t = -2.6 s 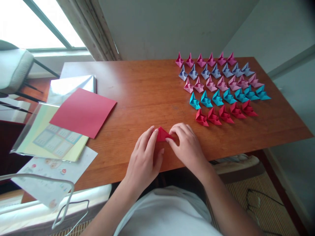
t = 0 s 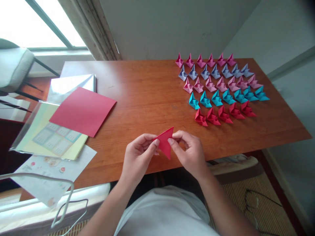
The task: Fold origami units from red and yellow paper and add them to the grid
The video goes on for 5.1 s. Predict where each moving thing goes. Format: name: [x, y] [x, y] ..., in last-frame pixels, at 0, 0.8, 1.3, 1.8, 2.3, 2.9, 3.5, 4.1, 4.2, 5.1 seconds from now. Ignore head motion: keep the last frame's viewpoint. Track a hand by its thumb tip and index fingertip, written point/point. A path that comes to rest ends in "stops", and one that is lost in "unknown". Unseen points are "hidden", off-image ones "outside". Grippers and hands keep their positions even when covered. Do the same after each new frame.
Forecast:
folded red origami paper: [165, 142] [171, 145] [164, 139] [165, 139] [168, 139] [172, 143] [167, 145] [157, 146] [159, 147] [165, 145]
left hand: [162, 141]/[160, 142] [169, 146]/[168, 149] [159, 139]/[161, 139] [158, 141]/[161, 137] [166, 146]/[164, 132] [174, 153]/[171, 135] [164, 144]/[173, 144] [154, 148]/[164, 138] [156, 148]/[166, 138] [157, 147]/[164, 135]
right hand: [169, 140]/[169, 144] [174, 132]/[173, 136] [171, 140]/[166, 141] [171, 140]/[167, 139] [172, 142]/[167, 141] [173, 146]/[168, 139] [169, 138]/[165, 137] [165, 148]/[155, 143] [168, 147]/[157, 141] [172, 141]/[164, 137]

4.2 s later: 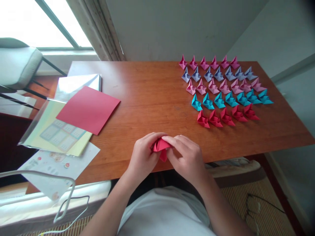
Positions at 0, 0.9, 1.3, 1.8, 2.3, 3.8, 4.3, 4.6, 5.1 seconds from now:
folded red origami paper: [161, 146] [167, 145] [166, 141] [166, 137] [170, 140] [172, 144] [167, 136] [166, 136] [170, 140]
left hand: [158, 148]/[168, 138] [160, 147]/[167, 135] [160, 142]/[164, 135] [169, 148]/[166, 133] [169, 151]/[165, 133] [173, 154]/[172, 154] [167, 145]/[164, 146] [168, 145]/[166, 145] [172, 148]/[169, 151]
right hand: [170, 147]/[160, 140] [174, 141]/[166, 137] [177, 145]/[166, 137] [174, 146]/[169, 131] [175, 135]/[175, 132] [169, 139]/[170, 146] [180, 136]/[173, 142] [175, 138]/[173, 140] [177, 132]/[173, 136]

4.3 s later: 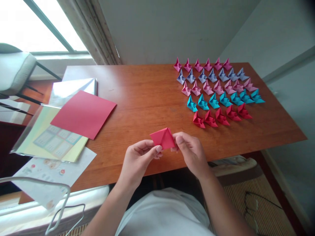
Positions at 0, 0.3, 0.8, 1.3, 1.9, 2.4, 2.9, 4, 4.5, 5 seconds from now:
folded red origami paper: [163, 138] [162, 138] [166, 142] [165, 143] [166, 145] [166, 142] [163, 141] [165, 144] [165, 145] [164, 150]
left hand: [163, 147]/[161, 148] [164, 147]/[162, 147] [169, 150]/[166, 153] [170, 150]/[167, 152] [171, 150]/[170, 152] [164, 145]/[165, 149] [169, 148]/[166, 149] [171, 151]/[169, 150] [170, 151]/[169, 153] [162, 144]/[163, 156]
right hand: [176, 137]/[169, 144] [171, 139]/[169, 142] [173, 134]/[169, 138] [170, 134]/[168, 138] [166, 135]/[167, 140] [174, 129]/[168, 134] [170, 135]/[170, 141] [171, 134]/[170, 138] [167, 137]/[167, 141] [163, 139]/[163, 143]

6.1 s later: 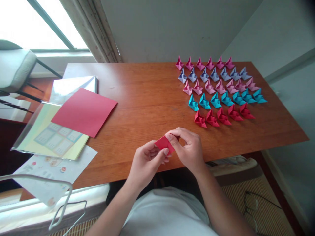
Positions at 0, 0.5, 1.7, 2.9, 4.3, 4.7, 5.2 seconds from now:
folded red origami paper: [164, 144] [164, 142] [164, 145] [159, 133] [158, 135] stops
left hand: [172, 149]/[170, 150] [169, 147]/[168, 147] [162, 143]/[162, 147] [155, 140]/[158, 133] [153, 139]/[157, 136] [150, 136]/[152, 136] [149, 136]/[151, 136]
right hand: [168, 135]/[166, 140] [169, 134]/[166, 139] [163, 135]/[162, 137] [162, 134]/[160, 133] [161, 137]/[157, 138] stops

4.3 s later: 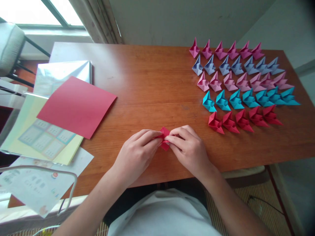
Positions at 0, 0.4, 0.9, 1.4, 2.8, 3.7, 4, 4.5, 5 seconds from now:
left hand: [159, 144]/[164, 142] [155, 141]/[157, 141] [154, 140]/[156, 140] [162, 139]/[166, 139] [158, 134]/[162, 129] [160, 133]/[163, 129] [163, 144]/[169, 136] [177, 158]/[172, 137] [187, 167]/[171, 137]
right hand: [169, 141]/[164, 143] [169, 140]/[163, 142] [169, 140]/[163, 142] [170, 139]/[165, 139] [168, 132]/[170, 136] [167, 127]/[169, 130] stops

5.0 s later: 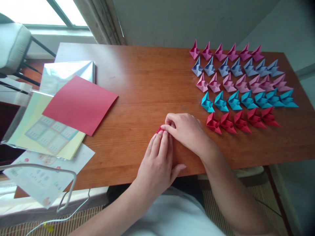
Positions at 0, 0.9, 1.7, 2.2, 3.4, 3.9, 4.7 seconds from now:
folded red origami paper: [162, 134] [166, 135] [163, 137] [164, 136] [165, 131] [165, 129] [157, 140]
left hand: [185, 165]/[170, 136] [175, 162]/[167, 136] [161, 161]/[158, 137] [165, 160]/[157, 137] [164, 156]/[164, 137] [163, 152]/[166, 135] [160, 146]/[162, 135]
right hand: [164, 126]/[169, 128] [182, 143]/[170, 134] [174, 136]/[172, 131] [163, 134]/[170, 133] [169, 134]/[170, 132] [171, 134]/[168, 136] [170, 151]/[171, 132]

